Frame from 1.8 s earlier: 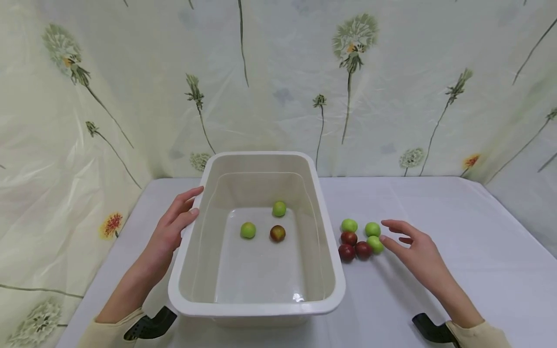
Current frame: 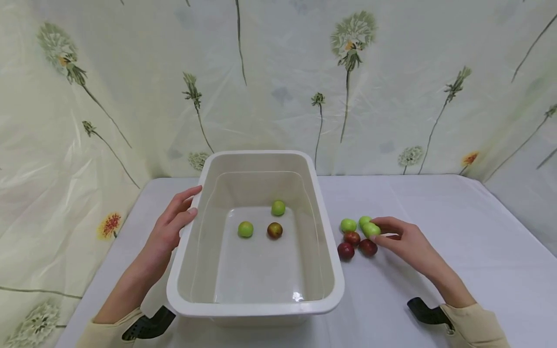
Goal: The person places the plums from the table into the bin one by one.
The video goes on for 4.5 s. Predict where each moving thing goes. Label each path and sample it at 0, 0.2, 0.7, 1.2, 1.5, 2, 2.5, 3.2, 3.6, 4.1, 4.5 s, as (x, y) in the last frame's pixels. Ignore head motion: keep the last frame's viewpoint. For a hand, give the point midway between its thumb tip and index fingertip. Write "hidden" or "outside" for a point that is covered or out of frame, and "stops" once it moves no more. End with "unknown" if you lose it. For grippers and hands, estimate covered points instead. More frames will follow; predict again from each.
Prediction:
green plum: (372, 231) (369, 229) (361, 227) (356, 223) (352, 218) (344, 201) (337, 184) (305, 177) (281, 185) (272, 207) (272, 211)
right hand: (377, 226) (374, 225) (367, 223) (364, 220) (359, 214) (353, 198) (349, 185) (320, 178) (298, 188) (286, 209) (286, 211)

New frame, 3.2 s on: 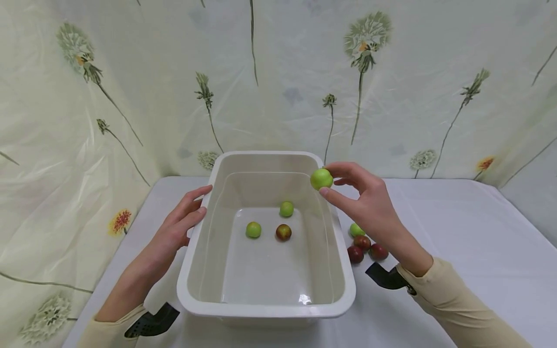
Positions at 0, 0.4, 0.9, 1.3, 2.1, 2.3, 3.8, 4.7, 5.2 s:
green plum: (321, 180) (298, 188) (287, 210) (286, 214) (268, 238) stops
right hand: (332, 180) (309, 190) (296, 211) (297, 212) (300, 204) (304, 200) (376, 206) (394, 220) (393, 228)

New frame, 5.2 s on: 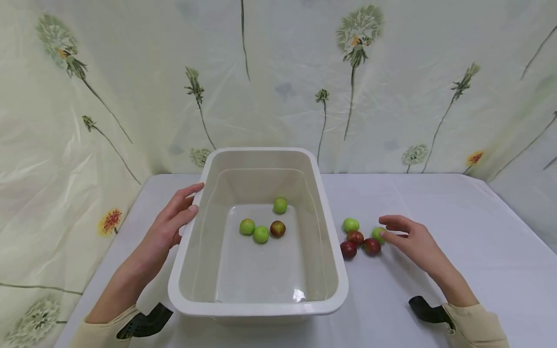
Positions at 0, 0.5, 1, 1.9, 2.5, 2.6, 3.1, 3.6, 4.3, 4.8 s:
green plum: (379, 235) (380, 234) (381, 232) (368, 228) (360, 226) (359, 226) (355, 219) (352, 200) (335, 181) (300, 178)
right hand: (385, 223) (383, 229) (384, 227) (373, 222) (364, 221) (363, 221) (360, 215) (357, 197) (343, 180) (310, 180)

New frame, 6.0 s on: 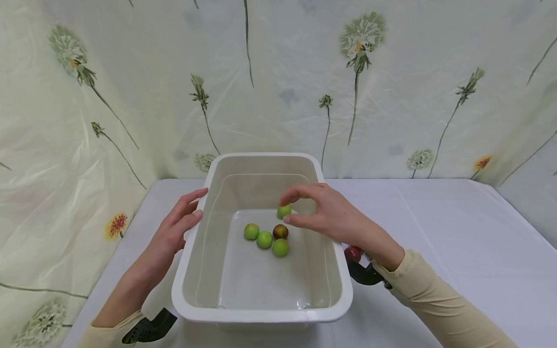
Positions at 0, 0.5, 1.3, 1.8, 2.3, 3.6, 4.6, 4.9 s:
dark red plum: (374, 254) (374, 254) (374, 254) (374, 254) (374, 254) (375, 252) (374, 245) (372, 243)
right hand: (294, 211) (299, 199) (345, 200) (367, 212) (379, 228) (379, 247) (379, 239) (378, 237)

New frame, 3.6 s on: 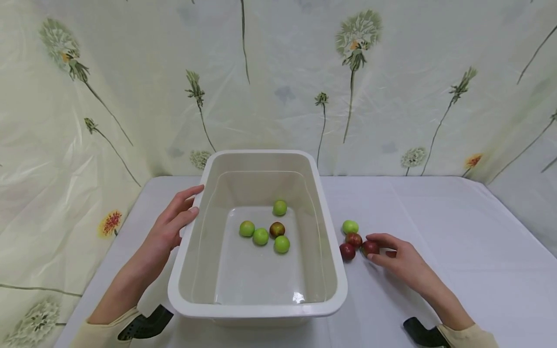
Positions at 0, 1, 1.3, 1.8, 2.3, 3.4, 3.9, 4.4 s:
dark red plum: (370, 248) (368, 241) (367, 239) (362, 232) (358, 222) (342, 188) (321, 181) (294, 184)
right hand: (374, 243) (374, 235) (373, 233) (368, 228) (364, 217) (350, 188) (329, 182) (303, 185)

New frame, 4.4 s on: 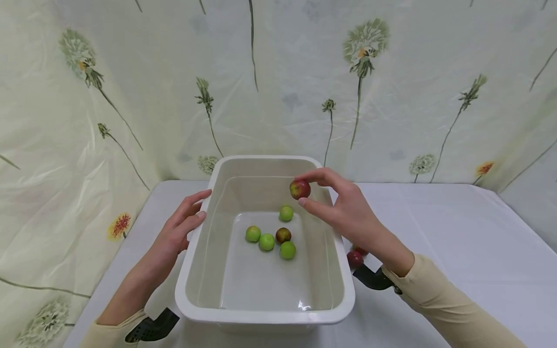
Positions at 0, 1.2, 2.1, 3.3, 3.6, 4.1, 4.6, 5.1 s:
dark red plum: (300, 189) (296, 307) stops
right hand: (309, 190) (296, 213) (319, 193) (366, 212) (369, 218) (368, 222) (364, 228) (365, 229)

